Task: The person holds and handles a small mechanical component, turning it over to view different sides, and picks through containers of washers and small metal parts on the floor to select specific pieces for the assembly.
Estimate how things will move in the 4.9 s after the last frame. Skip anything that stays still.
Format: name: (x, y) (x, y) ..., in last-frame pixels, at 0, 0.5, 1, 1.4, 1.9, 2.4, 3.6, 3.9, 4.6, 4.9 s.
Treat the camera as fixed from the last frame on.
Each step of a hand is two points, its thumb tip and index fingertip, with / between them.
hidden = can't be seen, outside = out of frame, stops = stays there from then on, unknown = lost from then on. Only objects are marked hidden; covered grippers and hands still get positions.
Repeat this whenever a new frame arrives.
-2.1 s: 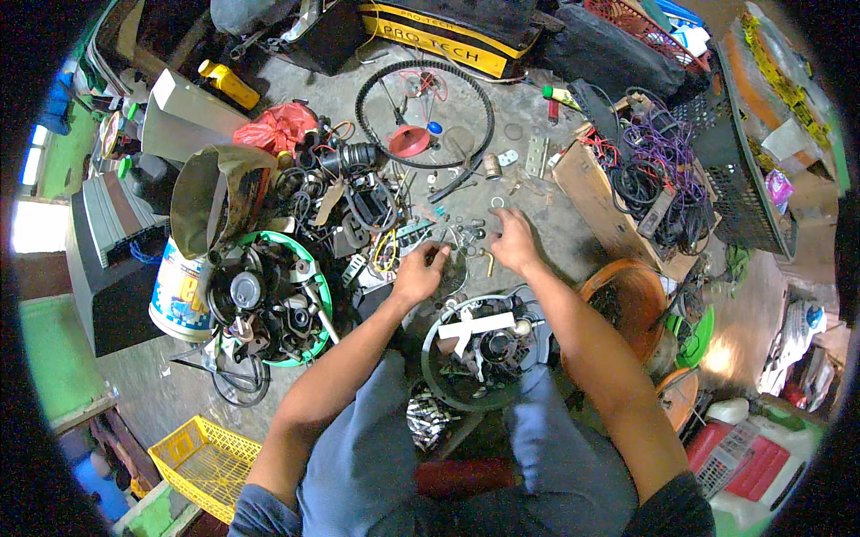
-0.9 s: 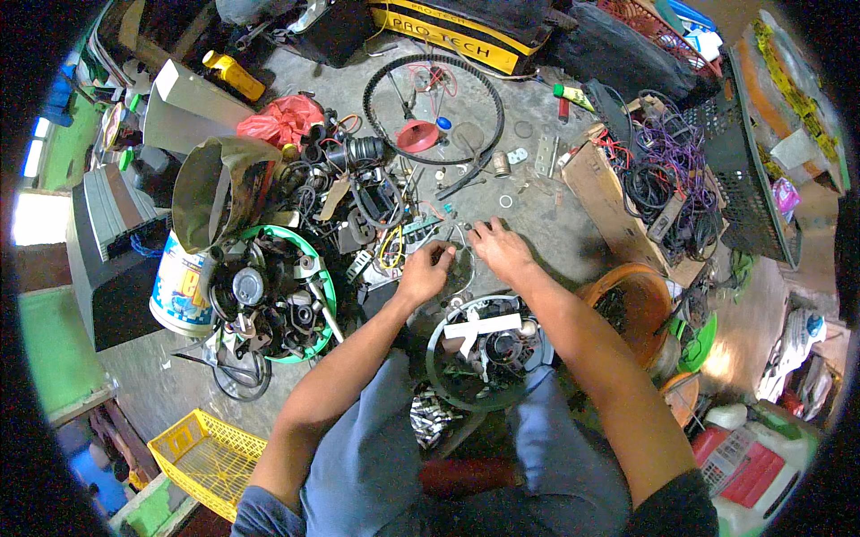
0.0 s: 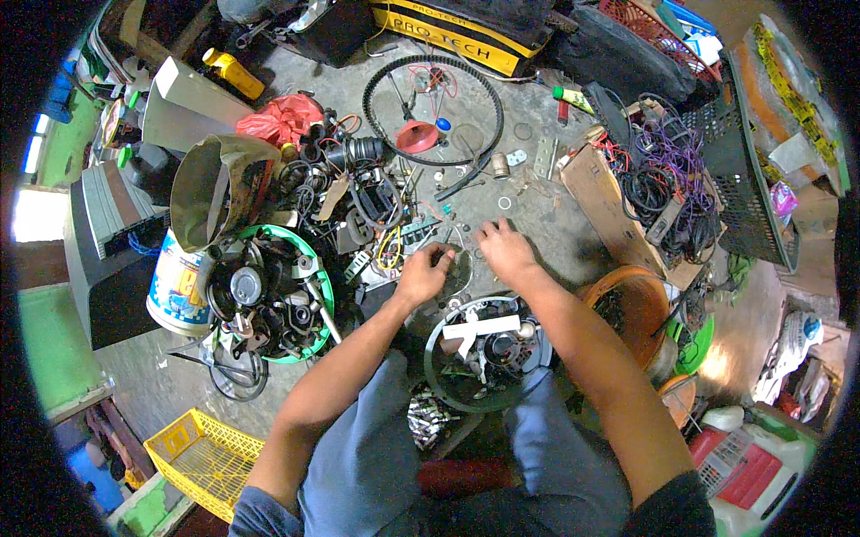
handful of small metal parts: hidden (495, 253) (492, 248) (494, 242) (508, 246) (452, 258) (440, 259) stops
left hand: (451, 253)/(447, 251) (451, 253)/(447, 252) (452, 253)/(448, 252) (453, 253)/(449, 252) (452, 252)/(448, 252) (438, 226)/(468, 237) (436, 226)/(460, 230) stops
right hand: (490, 247)/(482, 236) (505, 261)/(484, 231) (506, 253)/(494, 237) (505, 251)/(496, 236) (513, 241)/(514, 235) (467, 248)/(464, 240) (523, 259)/(504, 246) (519, 257)/(506, 249) (516, 255)/(521, 238) (511, 245)/(517, 236)

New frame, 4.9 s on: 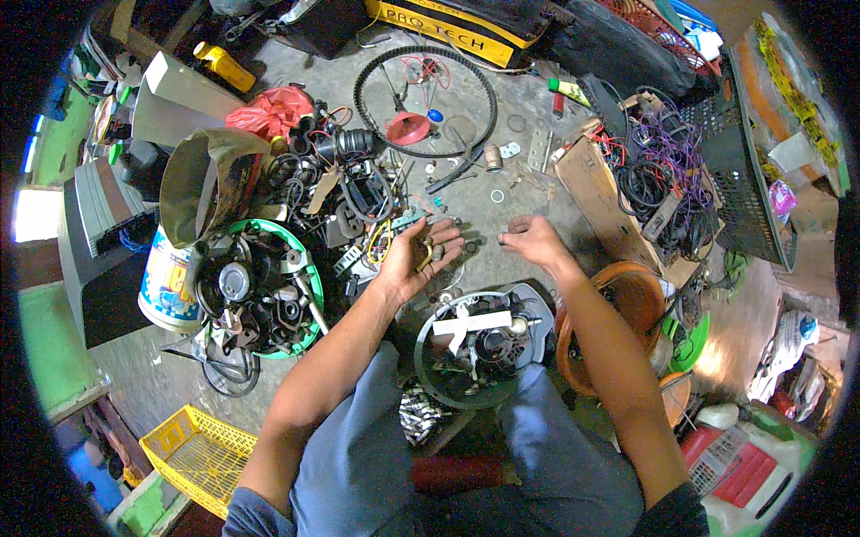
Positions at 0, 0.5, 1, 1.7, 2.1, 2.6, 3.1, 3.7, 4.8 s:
right hand: (502, 239)/(509, 230) (438, 254)/(438, 236) (483, 250)/(477, 231) (480, 249)/(473, 241) (482, 247)/(476, 236) (481, 247)/(478, 242) (492, 251)/(488, 244) (488, 261)/(486, 251) (447, 243)/(445, 234)

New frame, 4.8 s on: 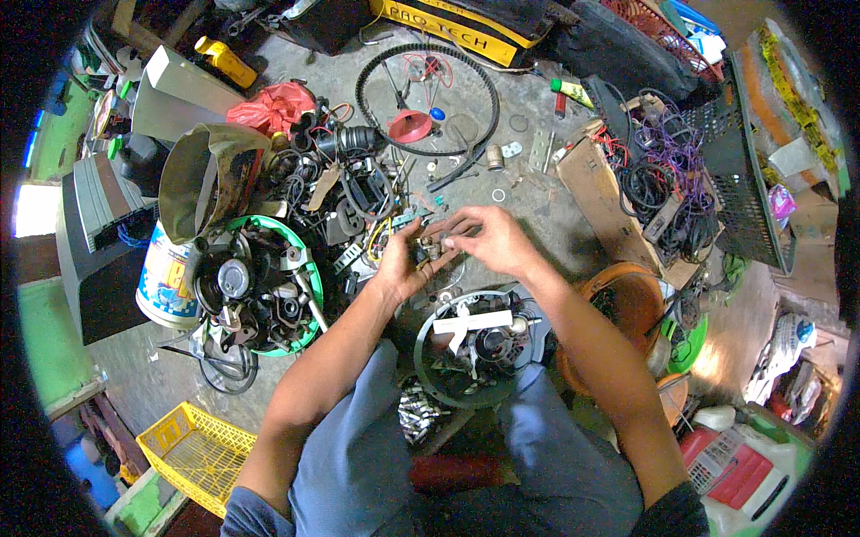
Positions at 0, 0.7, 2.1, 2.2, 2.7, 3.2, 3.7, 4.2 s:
handful of small metal parts: (426, 251) (417, 252) (422, 251) (425, 249) (396, 250) (391, 249) (397, 249) (397, 251)
left hand: (419, 218)/(443, 223) (410, 225)/(434, 229) (415, 222)/(441, 224) (416, 221)/(441, 223) (384, 223)/(410, 221) (375, 222)/(403, 220) (379, 222)/(408, 222) (380, 222)/(412, 225)
right hand: (450, 242)/(448, 233) (461, 231)/(443, 205) (450, 234)/(443, 229) (445, 230)/(436, 226) (486, 241)/(480, 230) (489, 241)/(485, 228) (495, 244)/(496, 234) (494, 240)/(494, 234)

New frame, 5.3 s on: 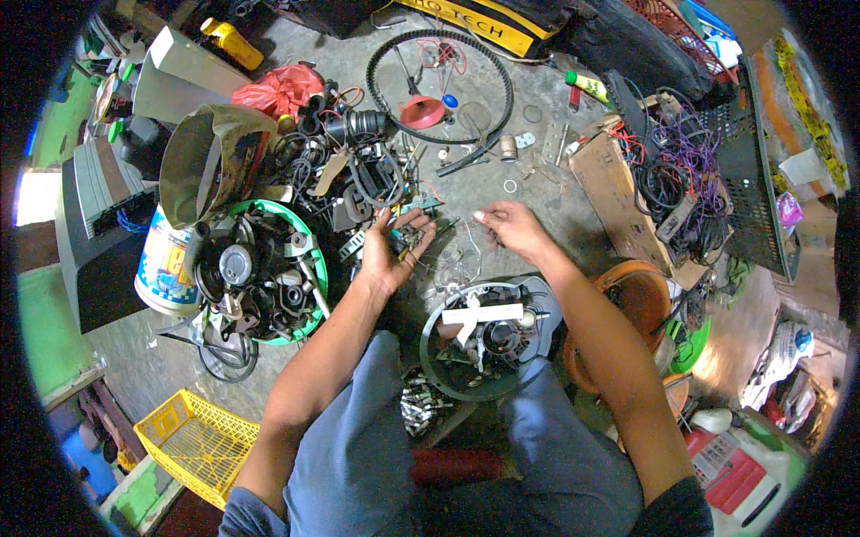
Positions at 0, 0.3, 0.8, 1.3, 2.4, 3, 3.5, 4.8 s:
handful of small metal parts: (403, 238) (402, 235) (382, 233) (378, 231) (380, 230) (407, 235) (387, 236) (386, 233)
left hand: (387, 209)/(419, 212) (384, 206)/(416, 205) (369, 209)/(384, 203) (363, 208)/(384, 200) (366, 206)/(387, 201) (396, 207)/(418, 206) (379, 211)/(395, 215) (377, 209)/(391, 216)
right hand: (475, 217)/(477, 221) (431, 222)/(430, 220) (445, 227)/(441, 217) (439, 239)/(436, 234) (476, 219)/(473, 208) (430, 213)/(425, 204) (450, 259)/(438, 253) (471, 250)/(467, 242)

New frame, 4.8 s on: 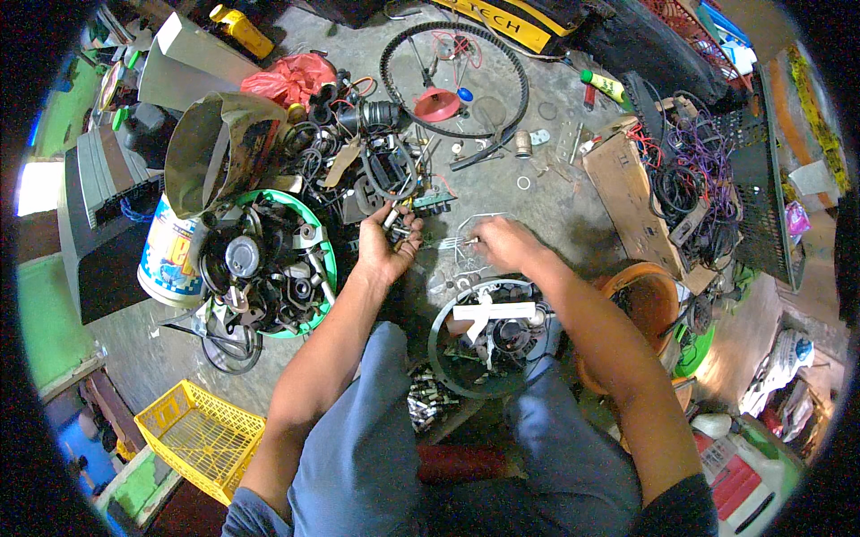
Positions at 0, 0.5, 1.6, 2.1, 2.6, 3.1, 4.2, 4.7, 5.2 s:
handful of small metal parts: (396, 227) (391, 226) (391, 227) (390, 227) (392, 226) (393, 226) (393, 226) (412, 219) (426, 218)
small green rod-shaped component: hidden hidden hidden (486, 221) (513, 223) (495, 230) (512, 196) (641, 90) (609, 124)
thin white string: (462, 232) (462, 232) (462, 232) (455, 246) (485, 248) (487, 252) (483, 237) (537, 195) (533, 191)
left hand: (388, 202)/(402, 210) (381, 200)/(393, 206) (382, 201)/(394, 208) (382, 201)/(394, 207) (384, 201)/(397, 208) (384, 201)/(398, 208) (384, 200)/(399, 206) (400, 191)/(416, 194) (415, 189)/(433, 187)
right hand: (482, 246)/(478, 237) (457, 247)/(452, 234) (483, 237)/(473, 228) (489, 231)/(487, 218) (506, 231)/(507, 216) (499, 234)/(495, 219) (510, 205)/(514, 190) (646, 98)/(648, 66) (604, 128)/(620, 95)

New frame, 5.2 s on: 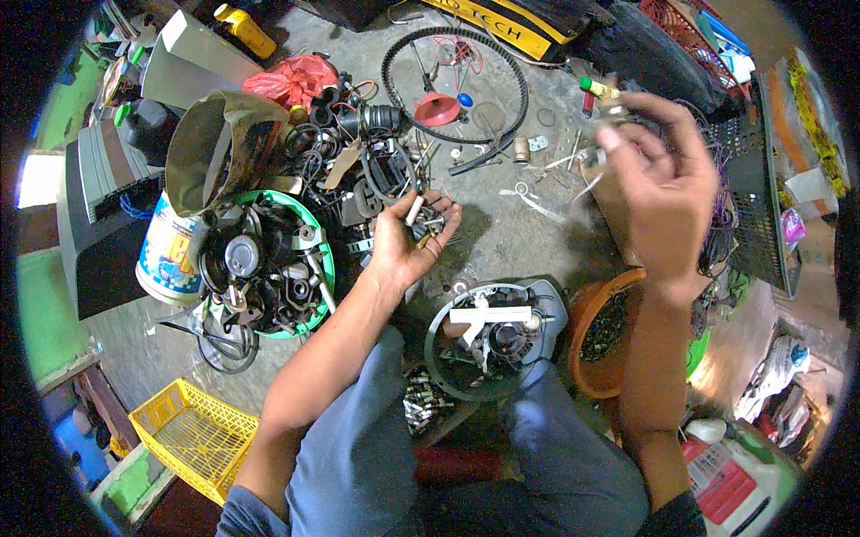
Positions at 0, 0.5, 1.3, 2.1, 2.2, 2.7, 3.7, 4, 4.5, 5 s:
handful of small metal parts: (425, 222) (440, 225) (346, 175) outside outside outside (556, 512) (562, 511) (559, 526) (556, 533)
small green rod-shaped component: (607, 132) (446, 227) (360, 191) outside outside outside (557, 512) (564, 511) (560, 526) (557, 533)
left hand: (414, 192)/(433, 191) (432, 193)/(454, 193) (343, 124)/(348, 141) outside outside outside (574, 525)/(633, 478) (587, 521)/(645, 473) outside/(639, 489) outside/(636, 501)
right hand: (602, 136)/(619, 104) (467, 222)/(464, 203) (664, 253)/(665, 237) unknown

